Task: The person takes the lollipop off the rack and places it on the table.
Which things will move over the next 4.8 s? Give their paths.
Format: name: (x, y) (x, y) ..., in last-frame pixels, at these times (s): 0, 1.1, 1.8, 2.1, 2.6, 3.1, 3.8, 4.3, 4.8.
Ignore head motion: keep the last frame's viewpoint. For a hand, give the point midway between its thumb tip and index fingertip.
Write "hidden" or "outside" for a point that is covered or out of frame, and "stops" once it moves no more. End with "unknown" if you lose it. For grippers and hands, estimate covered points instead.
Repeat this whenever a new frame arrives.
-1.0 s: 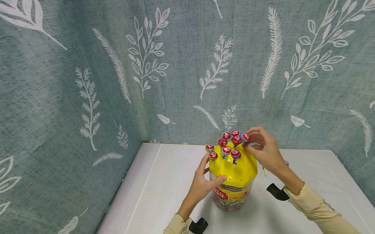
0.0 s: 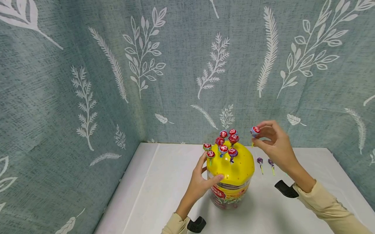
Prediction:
blue wrapped lollipop: (255, 132) (277, 138) (287, 142) (289, 145) (290, 148) (291, 154) (293, 160) (296, 160) (296, 162)
right hand: (249, 133) (271, 140) (280, 144) (283, 146) (285, 149) (286, 156) (289, 161) (293, 160) (293, 154)

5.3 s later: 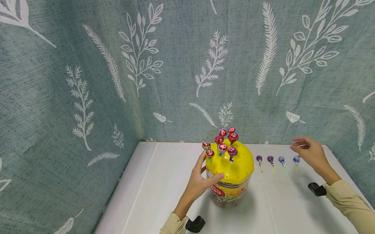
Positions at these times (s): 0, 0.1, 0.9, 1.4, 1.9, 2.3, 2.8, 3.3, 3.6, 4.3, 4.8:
red wrapped lollipop: (233, 137) (233, 137) (233, 137) (233, 137) (233, 137) (232, 138) (243, 129) (262, 131) (271, 133) (292, 142) (302, 147)
right hand: (286, 142) (284, 141) (267, 137) (252, 137) (232, 139) (227, 138) (237, 131) (257, 133) (266, 135) (285, 142) (295, 146)

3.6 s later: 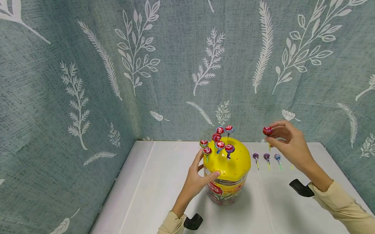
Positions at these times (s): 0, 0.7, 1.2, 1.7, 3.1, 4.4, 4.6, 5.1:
red wrapped lollipop: (268, 131) (287, 139) (297, 144) (299, 147) (302, 158) stops
right hand: (262, 133) (281, 140) (291, 144) (294, 146) (300, 159) (287, 141) (283, 138) (268, 137)

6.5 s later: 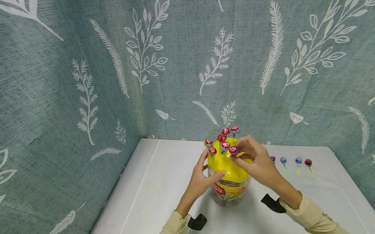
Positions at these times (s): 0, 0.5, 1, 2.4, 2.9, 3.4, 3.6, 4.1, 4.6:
purple wrapped lollipop: (234, 151) (239, 144) (252, 142) (264, 168) (259, 174) (254, 180) (253, 181) (253, 183) (253, 184)
right hand: (228, 152) (233, 146) (247, 145) (258, 168) (253, 173) (248, 181) (248, 182) (249, 184) (252, 179)

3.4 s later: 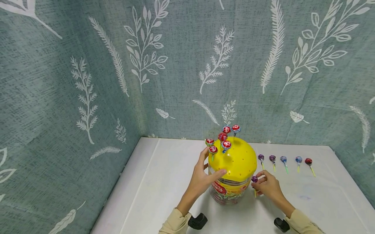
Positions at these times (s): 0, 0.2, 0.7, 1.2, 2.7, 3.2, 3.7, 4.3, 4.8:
blue wrapped lollipop: (236, 129) (236, 129) (236, 129) (236, 129) (236, 129) (236, 129) (236, 129) (243, 126) (253, 130)
right hand: (248, 180) (248, 182) (249, 183) (253, 178) (245, 138) (233, 131) (230, 130) (236, 128) (246, 131)

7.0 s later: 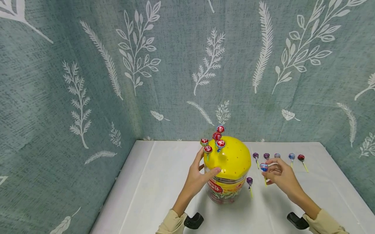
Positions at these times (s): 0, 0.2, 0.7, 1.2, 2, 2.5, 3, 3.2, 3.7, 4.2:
blue wrapped lollipop: (264, 168) (263, 170) (262, 177) (260, 181) stops
right hand: (257, 167) (256, 169) (256, 177) (255, 182) (259, 177) (257, 164) (254, 150) (252, 145) (241, 137) (224, 130)

